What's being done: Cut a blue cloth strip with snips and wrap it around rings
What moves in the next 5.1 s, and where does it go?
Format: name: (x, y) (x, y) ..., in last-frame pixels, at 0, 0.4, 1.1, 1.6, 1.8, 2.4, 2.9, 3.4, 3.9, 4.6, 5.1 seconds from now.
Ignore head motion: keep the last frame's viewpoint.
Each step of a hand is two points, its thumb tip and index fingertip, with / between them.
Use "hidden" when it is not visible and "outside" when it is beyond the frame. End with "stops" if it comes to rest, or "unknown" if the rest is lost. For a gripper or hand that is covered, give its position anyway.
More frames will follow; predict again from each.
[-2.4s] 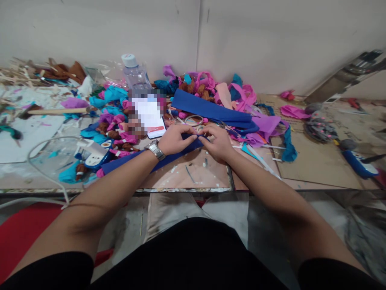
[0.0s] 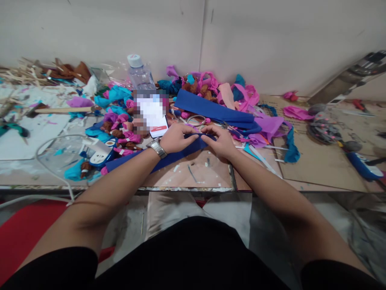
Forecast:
left hand: (199, 136)/(199, 137) (199, 136)/(199, 138) (195, 136)/(200, 133) (200, 135)/(199, 134) (202, 134)/(198, 134) (200, 136)/(199, 133) stops

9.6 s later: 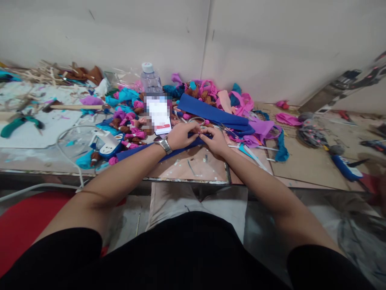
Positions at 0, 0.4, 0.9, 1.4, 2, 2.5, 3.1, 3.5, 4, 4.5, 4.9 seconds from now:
left hand: (198, 135)/(200, 133) (200, 135)/(199, 134) (198, 135)/(199, 135) (197, 132)/(197, 134) (197, 133)/(196, 135) (196, 136)/(197, 137) (190, 134)/(197, 133) (197, 133)/(199, 133) stops

